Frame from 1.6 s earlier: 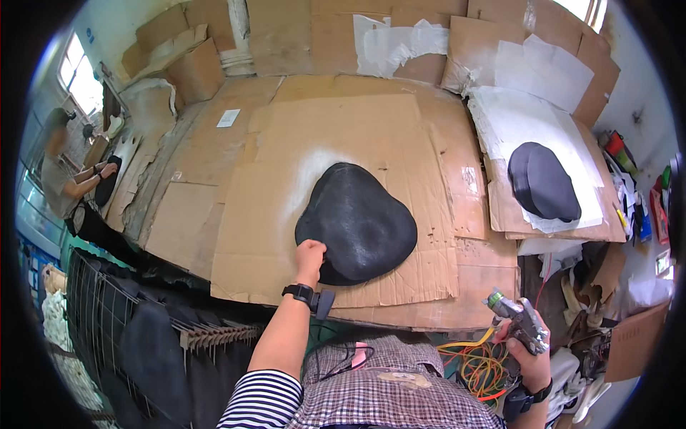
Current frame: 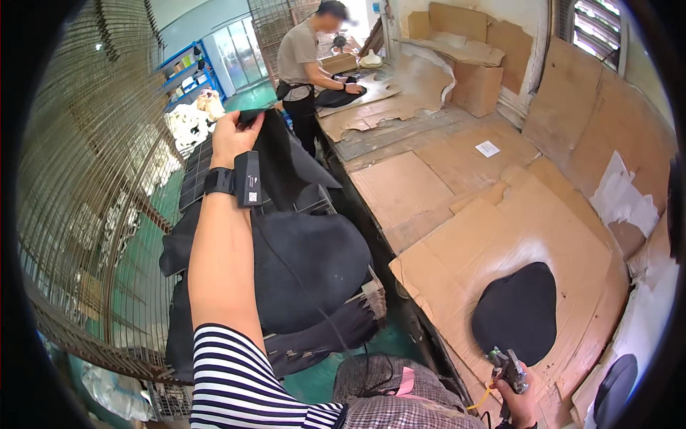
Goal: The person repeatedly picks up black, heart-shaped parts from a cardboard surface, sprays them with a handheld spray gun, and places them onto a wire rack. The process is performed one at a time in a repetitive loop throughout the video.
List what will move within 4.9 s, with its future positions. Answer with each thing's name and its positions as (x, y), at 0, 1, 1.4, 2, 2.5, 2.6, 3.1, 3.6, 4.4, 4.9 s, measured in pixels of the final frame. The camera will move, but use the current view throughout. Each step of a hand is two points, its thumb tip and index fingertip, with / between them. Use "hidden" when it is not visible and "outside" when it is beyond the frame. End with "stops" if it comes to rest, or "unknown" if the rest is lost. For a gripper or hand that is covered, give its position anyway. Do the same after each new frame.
metal spray gun: (510, 369) (498, 374) (496, 381) (553, 410) outside outside outside outside outside outside
black heart-shaped part: (287, 159) (269, 175) (274, 181) stops
left hand: (250, 110)/(256, 103) (252, 194)/(256, 197) (242, 198)/(245, 203) (512, 369)/(526, 355) (517, 389)/(529, 378) (516, 382)/(527, 372) outside outside (483, 368)/(487, 363) (457, 356)/(459, 351)
right hand: (499, 380)/(506, 361) (488, 385)/(493, 375) (486, 393)/(493, 378) (558, 427)/(537, 412) outside outside outside/(521, 420) outside/(504, 421) outside outside

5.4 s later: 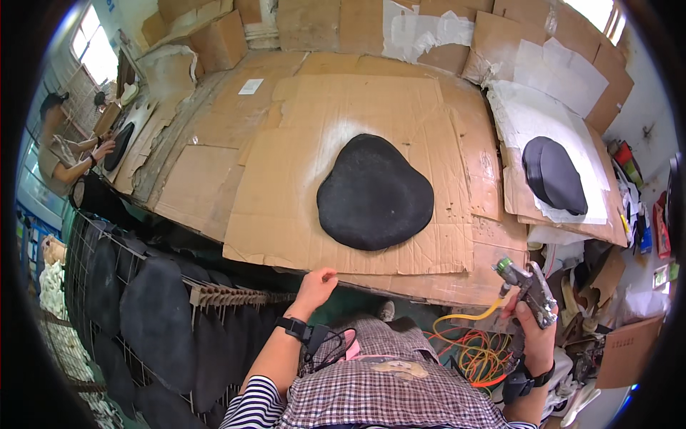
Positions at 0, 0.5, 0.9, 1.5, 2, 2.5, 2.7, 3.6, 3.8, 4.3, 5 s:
metal spray gun: (531, 289) (514, 313) (526, 299) (531, 281) (539, 304) (538, 295) (537, 278) (534, 290) (531, 307) (533, 328) (548, 304)
black heart-shaped part: (373, 194) (373, 194) (373, 194) (373, 194) (375, 194) (376, 194) (375, 192) (350, 193) (301, 202) (271, 204) (258, 223)
left hand: (335, 279)/(333, 273) (331, 273)/(328, 269) (328, 270)/(328, 269) (324, 247)/(320, 242) (331, 239)/(325, 237) (333, 236)/(328, 236) (334, 231)/(329, 233) (302, 175)/(300, 169) (246, 182)/(253, 179) (200, 208)/(198, 200) (199, 211)/(197, 205)
right hand: (518, 304)/(522, 280) (507, 332)/(507, 298) (518, 313)/(517, 283) (523, 303)/(521, 275) (532, 321)/(532, 291) (529, 315)/(529, 287) (527, 299)/(527, 270) (526, 309)/(528, 280) (528, 322)/(525, 294) (527, 347)/(527, 315) (538, 318)/(542, 293)

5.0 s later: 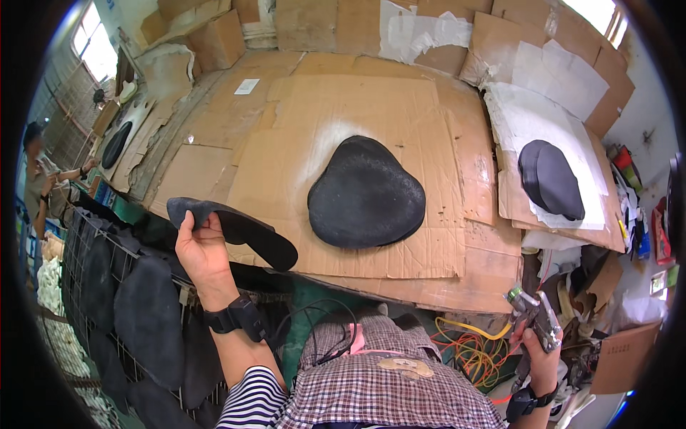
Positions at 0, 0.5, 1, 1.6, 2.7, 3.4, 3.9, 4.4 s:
metal spray gun: (537, 315) (508, 306) (530, 289) (516, 323) (514, 338) (445, 277) (446, 261) (418, 254)
black heart-shaped part: (238, 227) (245, 221) (243, 230) (252, 219) (257, 217) (229, 261) (229, 285) (169, 322)
left hand: (187, 213)/(185, 207) (195, 212)/(194, 205) (199, 216)/(196, 210) (208, 209)/(206, 199) (214, 205)/(211, 200) (188, 267)/(174, 248) (175, 291)/(159, 280) (93, 333)/(85, 328)
right hand: (525, 330)/(532, 303) (497, 325)/(498, 298) (517, 312)/(521, 283) (507, 343)/(512, 306) (504, 359)/(510, 327) (442, 290)/(434, 274) (445, 273)/(434, 254) (420, 267)/(411, 260)

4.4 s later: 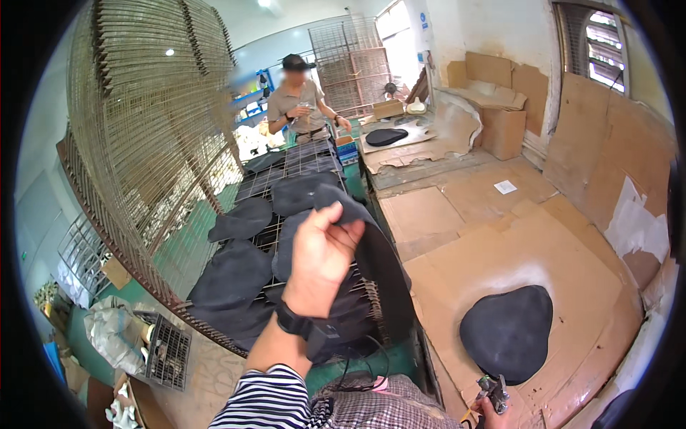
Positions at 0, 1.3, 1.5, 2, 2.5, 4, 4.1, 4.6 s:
metal spray gun: (494, 391) (386, 308) (380, 305) (389, 322) (469, 388) outside outside outside
black heart-shaped part: (375, 252) (222, 139) (265, 181) stops
black heart-shaped part: (507, 334) (507, 334) (507, 334) (507, 334) (507, 334) (458, 260) (453, 260) (428, 267)
left hand: (332, 206)/(330, 199) (219, 154)/(218, 154) (233, 190)/(233, 195) (224, 167)/(226, 168) (265, 180)/(274, 176) (430, 230)/(443, 229) (422, 228)/(435, 227) (393, 233)/(406, 230)
right hand: (485, 399)/(486, 392) (375, 311)/(392, 316) (370, 312)/(385, 311) (375, 329)/(390, 321) (450, 393)/(469, 384) outside outside outside

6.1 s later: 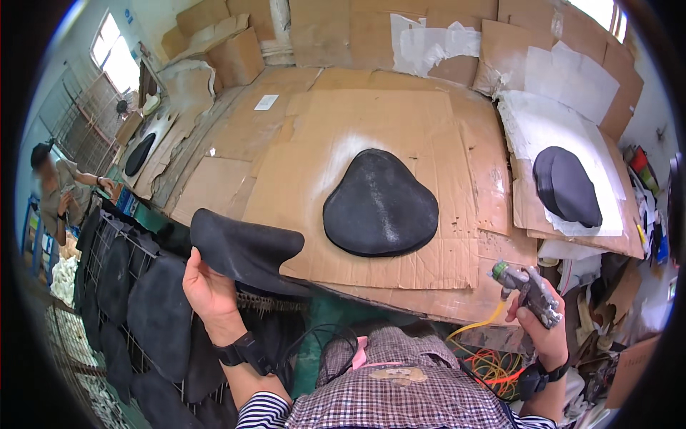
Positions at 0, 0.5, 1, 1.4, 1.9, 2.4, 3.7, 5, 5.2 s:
metal spray gun: (531, 291) (535, 327) (533, 307) (485, 285) (459, 283) stops
black heart-shaped part: (247, 250) (248, 247) (248, 247) (228, 256) (223, 261) (259, 226) (235, 248) (235, 266) (241, 263)
left hand: (194, 250)/(202, 232) (197, 247)/(208, 228) (214, 244)/(219, 229) (195, 254)/(198, 242) (191, 255)/(194, 245) (216, 226)/(221, 217) (203, 242)/(207, 235) (203, 259)/(208, 253) (200, 259)/(205, 249)
right hand: (517, 316)/(520, 284) (526, 347)/(528, 315) (527, 318)/(530, 300) (479, 297)/(477, 285) (460, 294)/(452, 275) stops

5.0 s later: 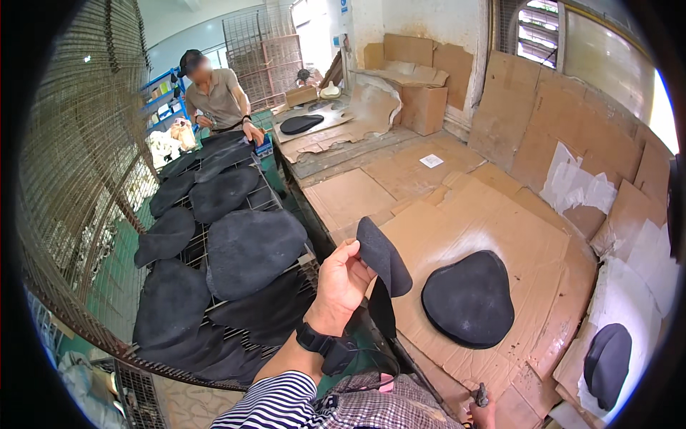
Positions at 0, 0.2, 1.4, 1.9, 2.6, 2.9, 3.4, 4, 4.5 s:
metal spray gun: (480, 396) (480, 395) (417, 353) (412, 353) (389, 347) (416, 370) (442, 421) (427, 380) (411, 357)
black heart-shaped part: (383, 263) (390, 264) (339, 148) (189, 187) (160, 304) stops
black heart-shaped part: (469, 299) (469, 299) (469, 299) (469, 299) (469, 299) (469, 299) (454, 296) (394, 229) (209, 164)
left hand: (355, 241)/(364, 240) (356, 240)/(366, 236) (203, 48)/(227, 30) (115, 176)/(122, 165) (186, 326)/(184, 324) (346, 295)/(346, 292) (407, 299)/(405, 293) (375, 206)/(389, 202) (202, 140)/(211, 133)
right hand: (471, 405)/(480, 389) (472, 404)/(480, 387) (412, 366)/(412, 353) (405, 365)/(406, 355) (388, 362)/(386, 348) (408, 383)/(416, 366) (429, 427)/(443, 417) (417, 389)/(425, 376) (404, 369)/(406, 355)

